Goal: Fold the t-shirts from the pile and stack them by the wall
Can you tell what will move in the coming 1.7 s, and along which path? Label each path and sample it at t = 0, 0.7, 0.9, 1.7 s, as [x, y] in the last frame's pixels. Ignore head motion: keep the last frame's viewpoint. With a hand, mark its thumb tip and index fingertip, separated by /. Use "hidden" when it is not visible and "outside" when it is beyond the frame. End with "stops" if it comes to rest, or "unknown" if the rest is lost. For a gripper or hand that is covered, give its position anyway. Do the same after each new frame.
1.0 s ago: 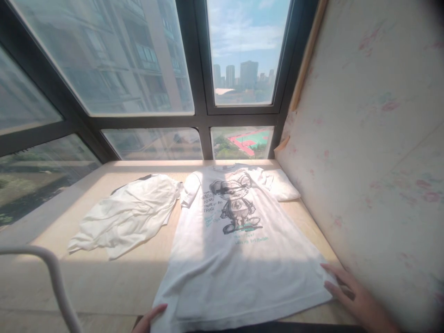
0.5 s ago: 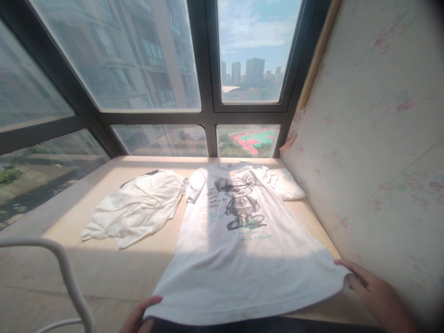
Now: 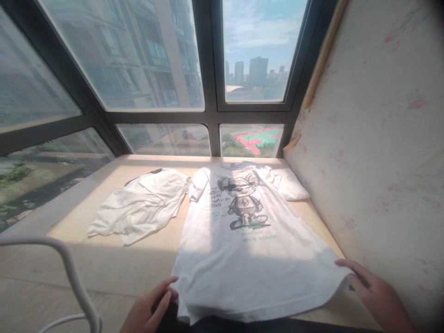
right hand: [347, 273]/[336, 264] [307, 266]/[306, 266] stops

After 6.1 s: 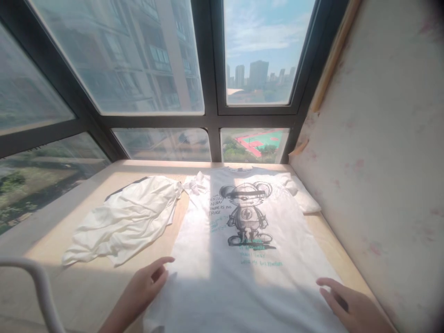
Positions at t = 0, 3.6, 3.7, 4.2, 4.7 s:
white t-shirt with cartoon mouse print: [246, 248] [248, 234] stops
left hand: [168, 269]/[172, 260] [217, 195]/[214, 187] stops

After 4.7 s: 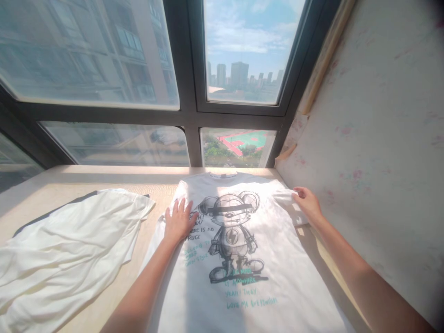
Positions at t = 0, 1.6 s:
right hand: [292, 196]/[292, 190] [282, 183]/[282, 183]

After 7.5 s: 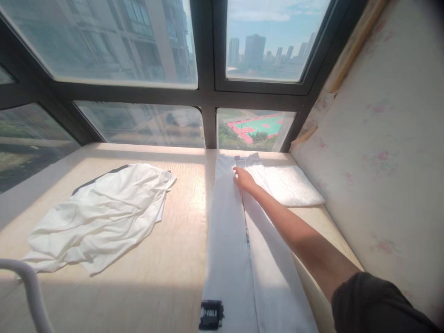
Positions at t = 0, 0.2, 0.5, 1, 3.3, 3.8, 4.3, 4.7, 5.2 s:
white t-shirt with cartoon mouse print: [248, 248] [250, 252] [245, 248] [248, 245] [238, 259] [248, 295] [233, 228] [234, 226] [237, 259]
right hand: [235, 178]/[233, 171] [241, 195]/[238, 186] [235, 222]/[233, 208] [252, 251]/[251, 235] outside outside [255, 197]/[256, 188] [248, 227]/[242, 214] [257, 274]/[247, 253]

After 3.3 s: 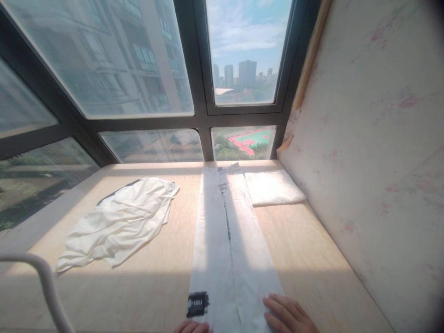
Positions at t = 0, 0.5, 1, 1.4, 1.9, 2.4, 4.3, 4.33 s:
white t-shirt with cartoon mouse print: [231, 248] [233, 263] [226, 223] [228, 222] [231, 249] [233, 258] [233, 275] [233, 273]
right hand: [277, 330]/[267, 321] [298, 326]/[286, 324] [242, 196]/[244, 189] [240, 223]/[235, 213] [248, 261]/[239, 244] [238, 215]/[235, 206] [296, 274]/[291, 251] [294, 261]/[289, 237]

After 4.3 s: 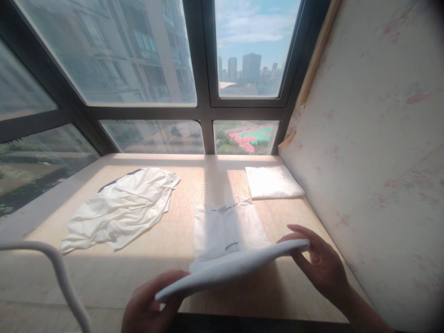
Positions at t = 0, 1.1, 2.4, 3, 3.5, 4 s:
white t-shirt with cartoon mouse print: [232, 257] [229, 240] [229, 241] [273, 175] [275, 178] [275, 178]
left hand: [182, 285]/[182, 275] [200, 229]/[189, 223] [205, 241]/[200, 245] [253, 181]/[250, 177] [206, 203]/[204, 195] [127, 208]/[128, 206]
right hand: [290, 249]/[287, 227] [254, 217]/[253, 204] [259, 225]/[257, 224] [296, 175]/[294, 169] [251, 214]/[245, 210] [240, 226]/[233, 227]

